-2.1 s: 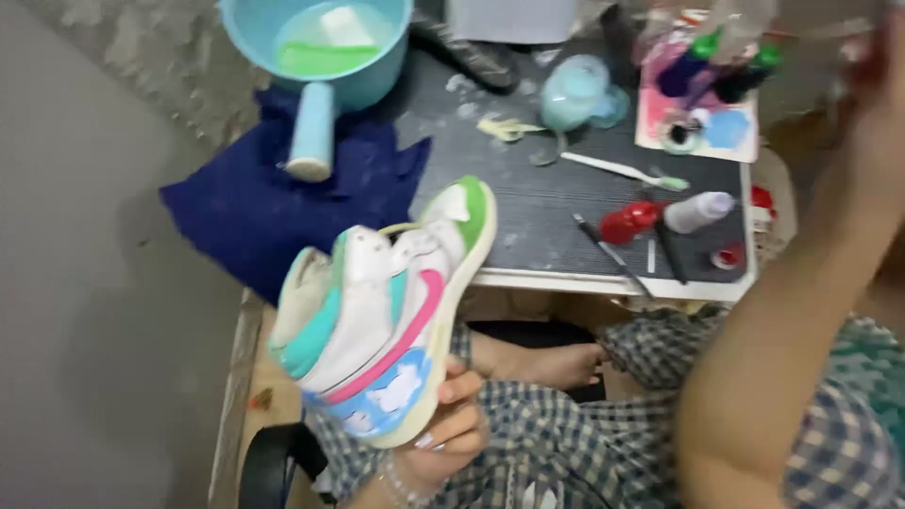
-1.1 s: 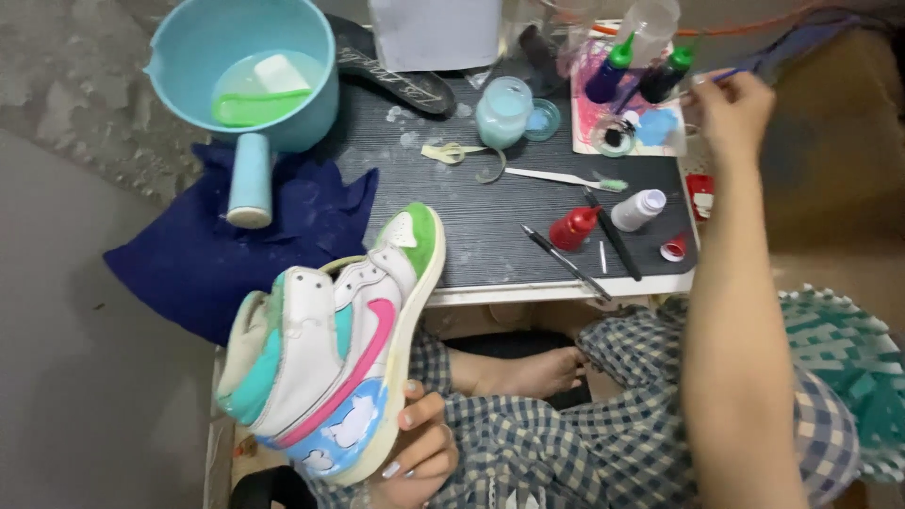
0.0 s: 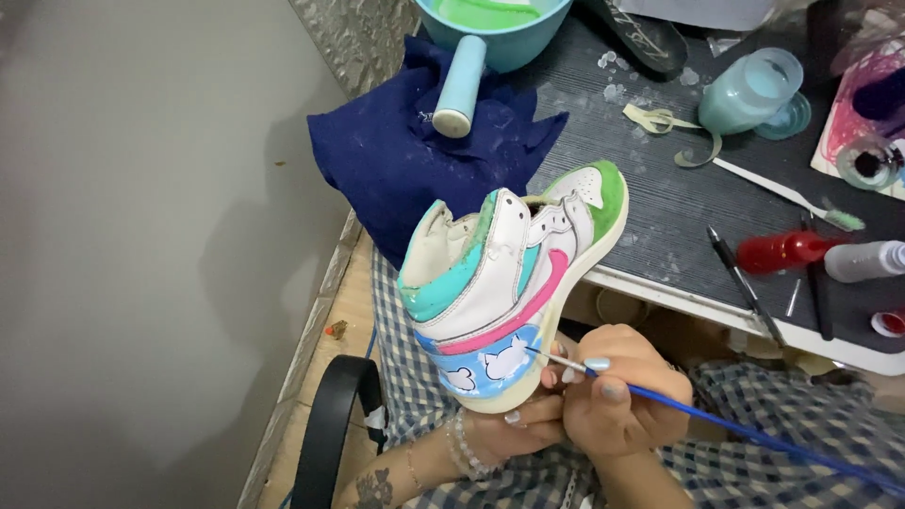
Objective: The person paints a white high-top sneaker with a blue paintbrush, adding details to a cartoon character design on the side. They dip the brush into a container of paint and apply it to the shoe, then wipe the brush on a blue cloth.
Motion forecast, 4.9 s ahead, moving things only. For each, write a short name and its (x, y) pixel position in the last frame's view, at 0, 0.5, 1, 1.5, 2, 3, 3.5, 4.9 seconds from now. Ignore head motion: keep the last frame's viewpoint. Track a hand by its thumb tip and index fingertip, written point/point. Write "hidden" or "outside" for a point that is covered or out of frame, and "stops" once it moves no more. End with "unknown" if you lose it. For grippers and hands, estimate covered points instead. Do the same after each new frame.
blue paintbrush: (707, 417) (704, 417) (702, 414) (705, 413) (705, 415) (710, 394) (713, 315) (701, 317)
left hand: (534, 351)/(556, 354) (535, 355)/(550, 374) (535, 349)/(555, 364) (531, 352)/(550, 369) (528, 345)/(556, 353) (529, 346)/(554, 353) (532, 359)/(555, 363) (528, 355)/(550, 364)
right hand: (611, 375)/(594, 374) (602, 374)/(594, 364) (599, 367)/(592, 360) (602, 367)/(595, 360) (603, 370)/(593, 367) (611, 364)/(604, 364) (610, 330)/(597, 344) (587, 333)/(578, 344)

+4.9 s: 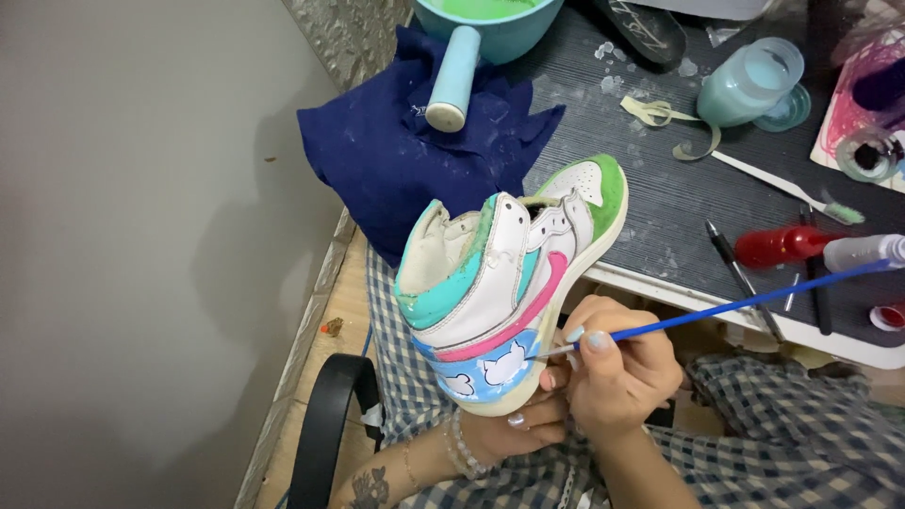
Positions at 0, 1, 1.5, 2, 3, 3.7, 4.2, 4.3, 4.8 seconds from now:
painted white high-top sneaker: (505, 287) (512, 286) (513, 284) (514, 284) (520, 278) (570, 278) (544, 275) (544, 275) (552, 278)
blue paintbrush: (710, 312) (706, 336) (707, 333) (720, 326) outside outside outside outside outside
left hand: (529, 350)/(552, 359) (546, 368)/(567, 391) (546, 359)/(569, 378) (536, 354)/(562, 370) (506, 335)/(577, 335) (512, 343)/(622, 328) (503, 336)/(602, 335) (501, 335)/(602, 336) (500, 348)/(607, 333)
right hand: (592, 330)/(582, 341) (580, 353)/(570, 361) (575, 347)/(562, 369) (593, 336)/(585, 348) outside/(888, 358) outside (903, 120)/outside outside outside

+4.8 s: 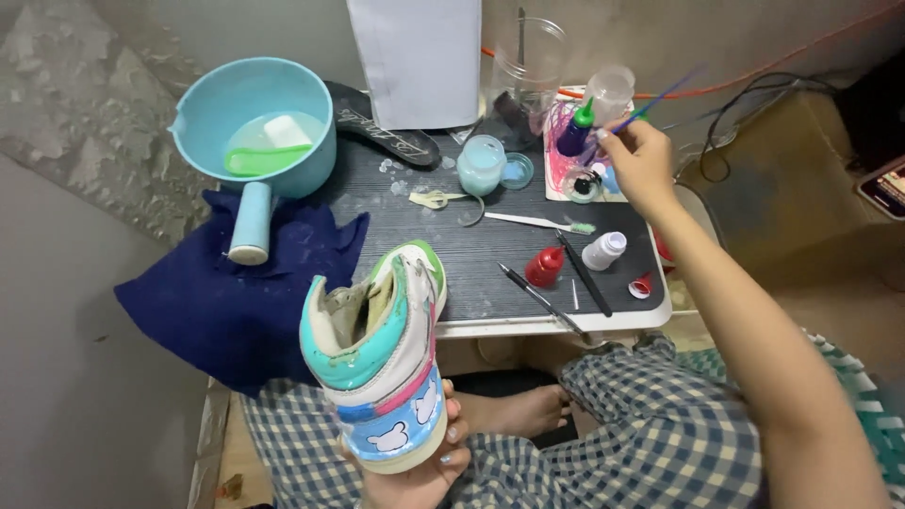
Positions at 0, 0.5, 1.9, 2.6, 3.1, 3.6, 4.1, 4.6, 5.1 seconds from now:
painted white high-top sneaker: (379, 356) (380, 357) (374, 354) (372, 353) (372, 353) (372, 353) (375, 352) (420, 349) (479, 339)
blue paintbrush: (643, 110) (503, 105) (614, 134) (633, 132) (636, 134) (651, 133) (645, 137) (726, 102) (803, 465)
left hand: (345, 436)/(444, 385) (342, 434)/(443, 385) (340, 435)/(439, 387) (342, 433)/(439, 387) (340, 432)/(438, 387) (341, 432)/(438, 386) (342, 435)/(439, 384) (380, 429)/(463, 379) (495, 428)/(518, 371)
right hand: (601, 135)/(600, 137) (483, 139)/(484, 137) (593, 160)/(602, 168) (600, 151)/(603, 160) (603, 155)/(606, 162) (619, 151)/(625, 173) (618, 153)/(627, 175) (707, 95)/(708, 97) (762, 433)/(767, 418)

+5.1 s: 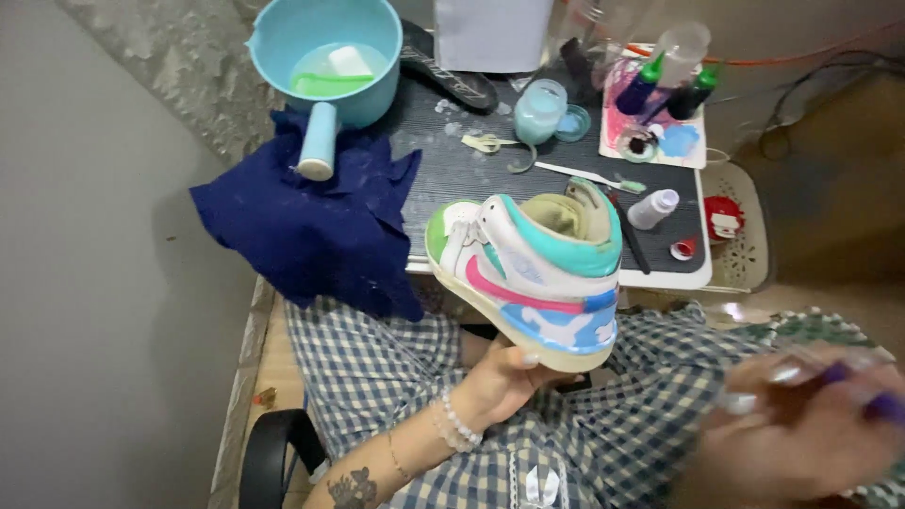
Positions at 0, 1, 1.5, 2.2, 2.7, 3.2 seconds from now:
blue paintbrush: (855, 389) (692, 390) stops
left hand: (538, 354)/(560, 312) (566, 372)/(569, 318) (564, 374)/(567, 317) (562, 371)/(571, 322) (556, 376)/(560, 320) (554, 373)/(560, 319)
right hand: (819, 357)/(824, 350) (693, 382)/(678, 375) (689, 391)/(676, 384) (679, 396)/(679, 382) (670, 377)/(668, 374) (651, 360)/(650, 362)

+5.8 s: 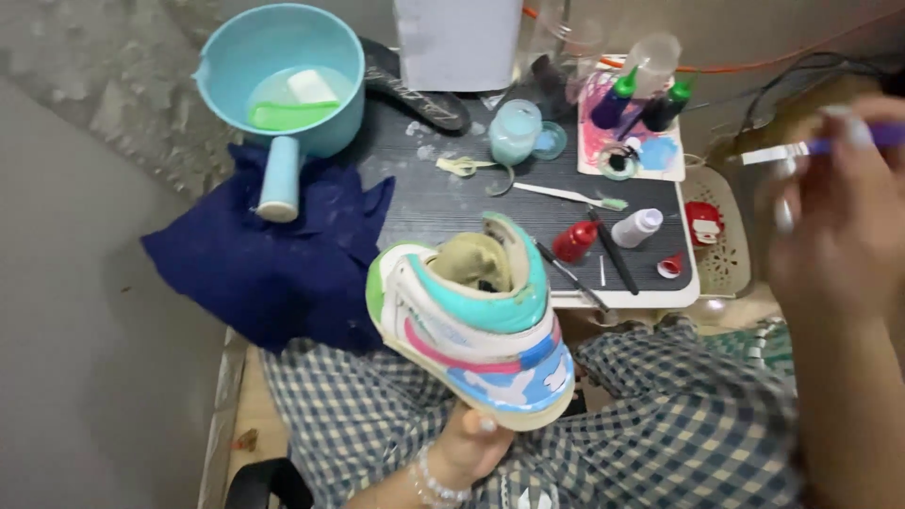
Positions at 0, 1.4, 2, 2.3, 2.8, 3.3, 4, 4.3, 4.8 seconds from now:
blue paintbrush: (834, 144) (619, 457) (623, 443) stops
left hand: (498, 418)/(512, 342) (507, 412)/(520, 348) stops
right hand: (834, 131)/(830, 130) (604, 440)/(614, 432) (597, 408)/(610, 416) (592, 407)/(607, 416) (588, 399)/(598, 412) (586, 394)/(598, 410) (585, 394)/(594, 408) (588, 394)/(601, 407) (593, 396)/(610, 408)

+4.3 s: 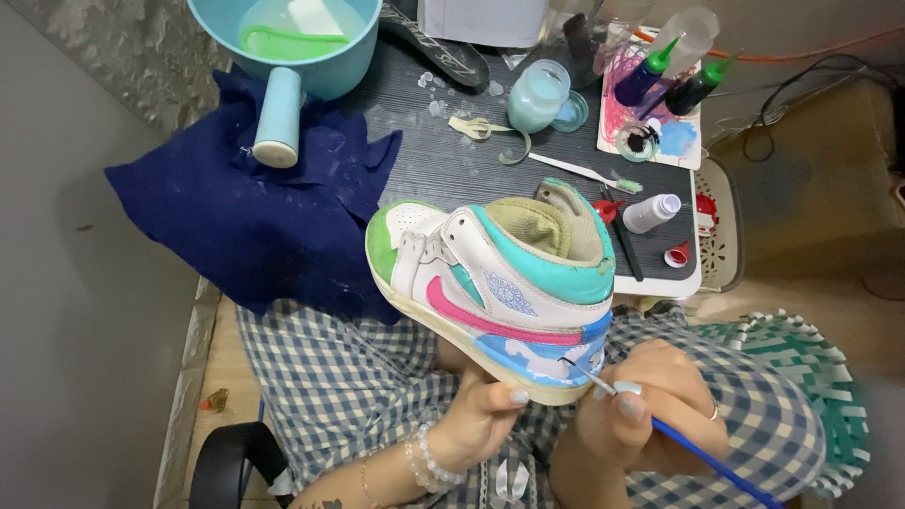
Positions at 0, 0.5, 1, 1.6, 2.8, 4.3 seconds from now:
blue paintbrush: (670, 433) (672, 431) (673, 431) (676, 432) (678, 441) (702, 433)
right hand: (631, 382)/(641, 396) (638, 385)/(652, 398) (645, 381)/(657, 399) (653, 383)/(667, 404) (641, 395)/(655, 409) (662, 380)/(667, 400)

